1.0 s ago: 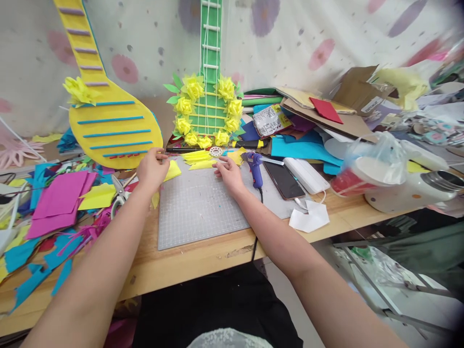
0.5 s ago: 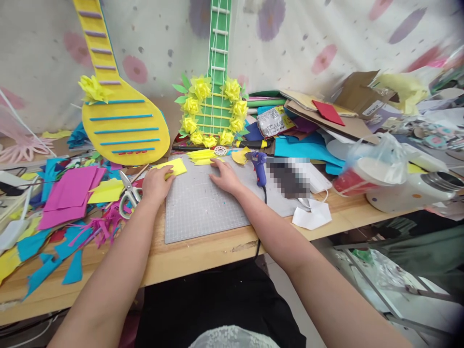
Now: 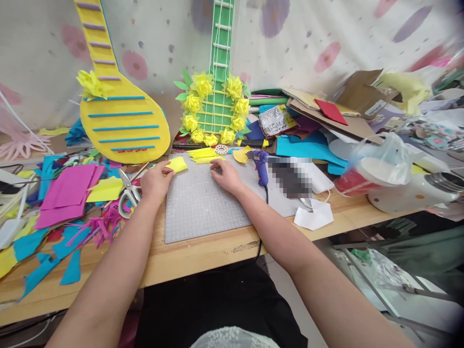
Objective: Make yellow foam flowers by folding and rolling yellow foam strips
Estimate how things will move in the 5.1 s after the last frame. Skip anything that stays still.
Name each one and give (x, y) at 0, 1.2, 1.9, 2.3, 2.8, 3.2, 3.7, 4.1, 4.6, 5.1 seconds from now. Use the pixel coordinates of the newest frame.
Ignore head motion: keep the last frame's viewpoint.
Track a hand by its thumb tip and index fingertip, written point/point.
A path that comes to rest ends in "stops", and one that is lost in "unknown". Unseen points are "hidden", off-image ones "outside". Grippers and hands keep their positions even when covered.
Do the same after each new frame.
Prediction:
wide yellow foam sheet: (175, 165) (176, 165) (174, 163) (191, 171) (201, 173) (178, 161) (132, 162) (157, 169) (162, 173) (164, 172)
narrow yellow foam strip: hidden hidden hidden hidden (162, 167) (161, 168) (161, 170) (163, 147) (163, 165) (163, 162)
left hand: (172, 173)/(170, 163) (173, 169)/(168, 160) (162, 164)/(155, 156) (175, 164)/(167, 153) (189, 169)/(190, 163) (170, 164)/(165, 152) (127, 165)/(121, 155) (148, 169)/(142, 159) (151, 171)/(150, 155) (159, 178)/(155, 158)
right hand: (213, 172)/(210, 163) (214, 172)/(209, 167) (214, 172)/(209, 168) (202, 172)/(205, 158) (211, 167)/(212, 166) (208, 171)/(207, 165) (178, 168)/(171, 167) (178, 157)/(172, 153) (180, 166)/(173, 164) (173, 164)/(175, 166)

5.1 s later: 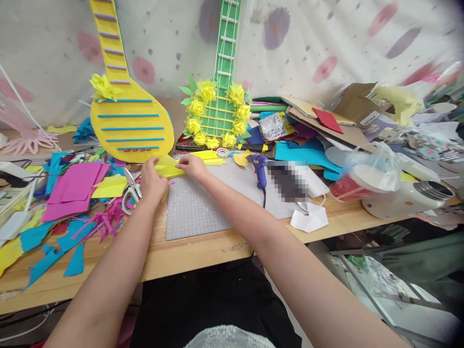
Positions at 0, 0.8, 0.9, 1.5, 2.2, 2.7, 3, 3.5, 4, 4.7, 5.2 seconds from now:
narrow yellow foam strip: (167, 162) (204, 179) (205, 179) (204, 181) (203, 180) (203, 180) (204, 180) (204, 180) (206, 179) (199, 181) (202, 180)
left hand: (162, 178)/(159, 158) (198, 188)/(195, 167) (198, 186)/(195, 168) (194, 180)/(186, 162) (193, 179)/(183, 160) (192, 181)/(187, 162) (192, 181)/(195, 169) (202, 182)/(198, 175) (202, 184)/(196, 174) (186, 185)/(194, 174) (195, 183)/(195, 172)
right hand: (176, 165)/(178, 167) (211, 184)/(206, 177) (214, 183)/(209, 174) (215, 178)/(214, 170) (215, 175)/(217, 164) (213, 174)/(215, 168) (213, 175)/(213, 172) (205, 179)/(212, 172) (222, 174)/(217, 170) (209, 179)/(204, 175) (208, 183)/(202, 174)

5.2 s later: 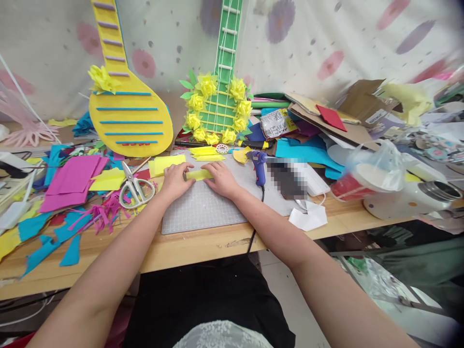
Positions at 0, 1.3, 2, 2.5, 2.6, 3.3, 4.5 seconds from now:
narrow yellow foam strip: (199, 175) (205, 168) (207, 167) (207, 167) (207, 167) (207, 167) (207, 171)
left hand: (193, 179)/(193, 168) (198, 179)/(199, 180) (198, 180)/(199, 180) (198, 179)/(199, 180) (198, 179)/(199, 180) (204, 177)/(204, 178) (193, 180)/(201, 175)
right hand: (206, 179)/(200, 170) (208, 177)/(209, 178) (210, 175)/(212, 178) (210, 175)/(213, 179) (210, 175)/(213, 179) (214, 175)/(211, 172) (219, 176)/(214, 179)

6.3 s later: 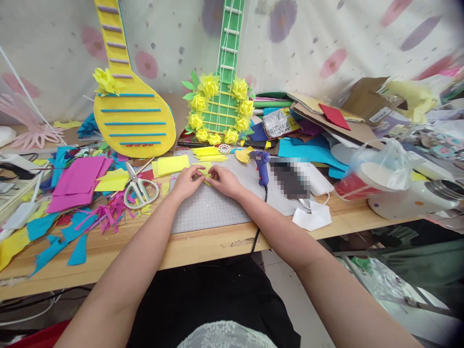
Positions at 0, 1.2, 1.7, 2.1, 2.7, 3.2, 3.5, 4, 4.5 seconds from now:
left hand: (203, 177)/(205, 170) (202, 178)/(204, 172) (200, 176)/(202, 172) (198, 174)/(201, 172) (201, 186)/(201, 174) (200, 186)/(201, 175) (200, 186)/(201, 177) (205, 181)/(201, 177) (206, 183)/(204, 180)

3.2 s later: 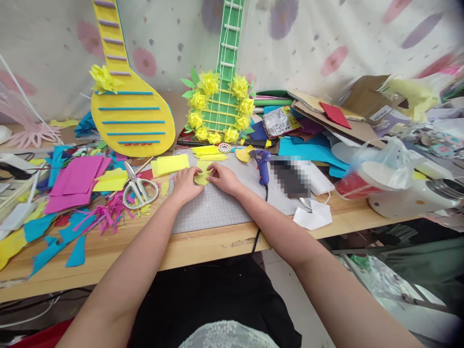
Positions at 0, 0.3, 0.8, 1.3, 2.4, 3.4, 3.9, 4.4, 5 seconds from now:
left hand: (200, 186)/(201, 174) (200, 186)/(201, 176) (205, 180)/(201, 176) (206, 182)/(204, 180) (206, 184)/(204, 180) (187, 179)/(197, 172) (190, 179)/(198, 170) (194, 177)/(199, 171) (197, 179)/(200, 172)
right hand: (208, 179)/(207, 172) (208, 179)/(208, 172) (208, 179)/(208, 173) (211, 178)/(209, 171) (211, 179)/(210, 170) (288, 176)/(278, 171) (288, 179)/(283, 175) (212, 179)/(207, 177) (212, 181)/(206, 174)

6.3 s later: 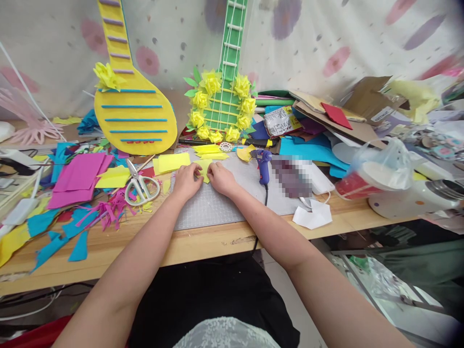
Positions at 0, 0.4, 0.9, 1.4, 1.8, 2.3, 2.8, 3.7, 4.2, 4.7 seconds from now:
right hand: (209, 174)/(208, 174) (210, 174)/(207, 172) (210, 172)/(208, 172) (209, 173)/(207, 172) (209, 173)/(207, 173) (210, 173)/(208, 173) (215, 172)/(214, 166) (210, 170)/(207, 170) (211, 171)/(209, 170) (211, 172)/(210, 173)

